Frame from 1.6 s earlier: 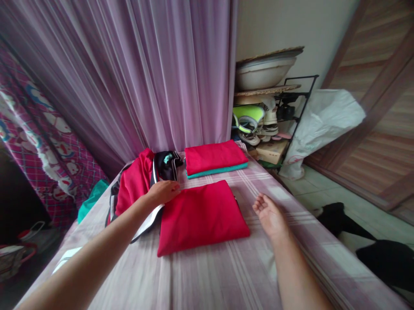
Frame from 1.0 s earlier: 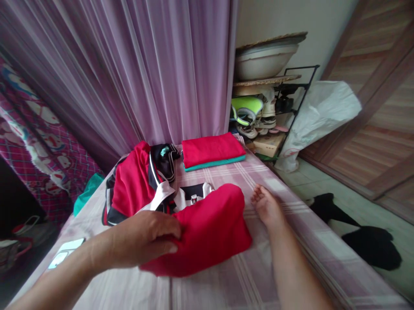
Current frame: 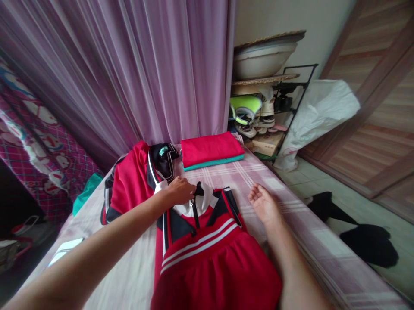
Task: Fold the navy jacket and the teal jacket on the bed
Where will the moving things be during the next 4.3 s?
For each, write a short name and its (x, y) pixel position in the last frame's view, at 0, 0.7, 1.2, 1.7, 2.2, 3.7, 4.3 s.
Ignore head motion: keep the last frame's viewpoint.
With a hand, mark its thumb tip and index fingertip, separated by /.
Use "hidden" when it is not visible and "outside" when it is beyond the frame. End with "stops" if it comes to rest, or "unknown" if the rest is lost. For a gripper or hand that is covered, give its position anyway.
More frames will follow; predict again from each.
red and navy dress with white collar: (208, 254) (133, 152) (148, 182) (148, 180) (149, 179) (145, 160) (145, 160)
red and navy dress with striped cuffs: (211, 148) (211, 148) (211, 148) (211, 148) (211, 148) (212, 147) (189, 215)
left hand: (192, 197)/(191, 197) (46, 57)/(45, 65) (162, 186)/(160, 169) (173, 189)/(176, 191) (148, 185)/(151, 165) (189, 162)/(186, 161) (152, 232)/(152, 238)

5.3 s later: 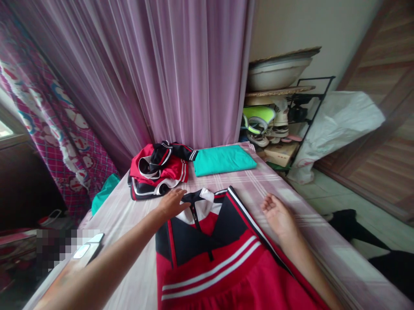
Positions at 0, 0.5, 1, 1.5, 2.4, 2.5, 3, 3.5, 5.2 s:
red and navy dress with striped cuffs: (220, 257) (222, 254) hidden hidden (139, 167) stops
teal jacket: (224, 159) (224, 159) (224, 159) (224, 159) (228, 169) (229, 181) (209, 233) (207, 239) (217, 186)
left hand: (188, 203)/(188, 193) (204, 223)/(202, 221) unknown
right hand: (270, 195)/(269, 196) (269, 195)/(269, 196) (269, 196)/(268, 196) (267, 196)/(266, 195) (278, 196)/(276, 195) (285, 196)/(284, 195) (284, 194)/(282, 196) (280, 194)/(279, 195) unknown

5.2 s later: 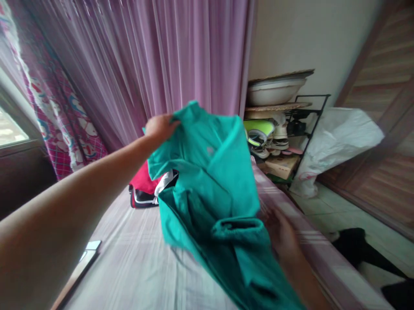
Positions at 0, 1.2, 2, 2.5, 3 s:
teal jacket: (213, 198) (161, 217) (176, 222) (213, 180) hidden
left hand: (180, 127)/(173, 128) (113, 245)/(121, 235) (159, 271)/(172, 242) (156, 297)/(168, 274) (137, 257)/(145, 242)

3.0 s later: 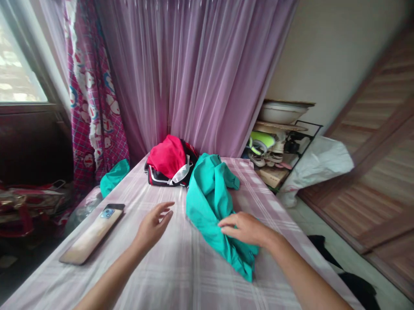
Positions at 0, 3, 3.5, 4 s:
red and navy dress with striped cuffs: (169, 157) (169, 157) (175, 153) (180, 150)
teal jacket: hidden (205, 232) (208, 224) (208, 224)
red and navy jacket with white trim: (158, 178) (158, 178) (159, 169) (160, 162)

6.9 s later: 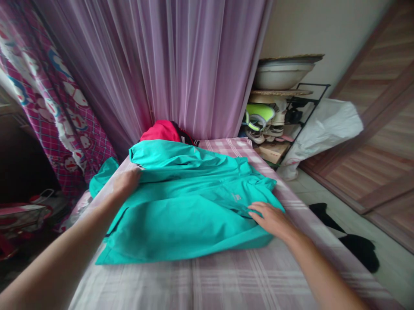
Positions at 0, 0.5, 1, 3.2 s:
left hand: (142, 172)/(141, 173) (165, 207)/(165, 201) (165, 239)/(152, 254) unknown
right hand: (250, 212)/(246, 209) (243, 230)/(239, 220) (246, 224)/(255, 238) (225, 159)/(228, 159)

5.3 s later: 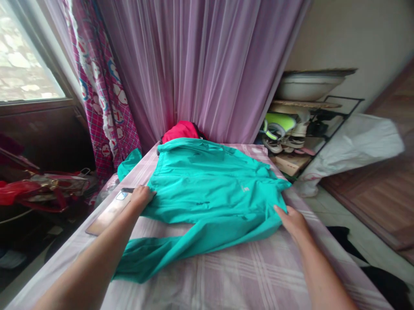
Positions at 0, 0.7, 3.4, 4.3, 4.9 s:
teal jacket: (210, 191) (206, 196) (201, 196) (204, 194) (204, 194)
left hand: (155, 191)/(150, 192) (169, 187)/(164, 179) unknown
right hand: (275, 206)/(274, 210) (263, 191)/(268, 182) (272, 189)/(278, 192) (257, 210)/(262, 201) (200, 191)/(202, 179)

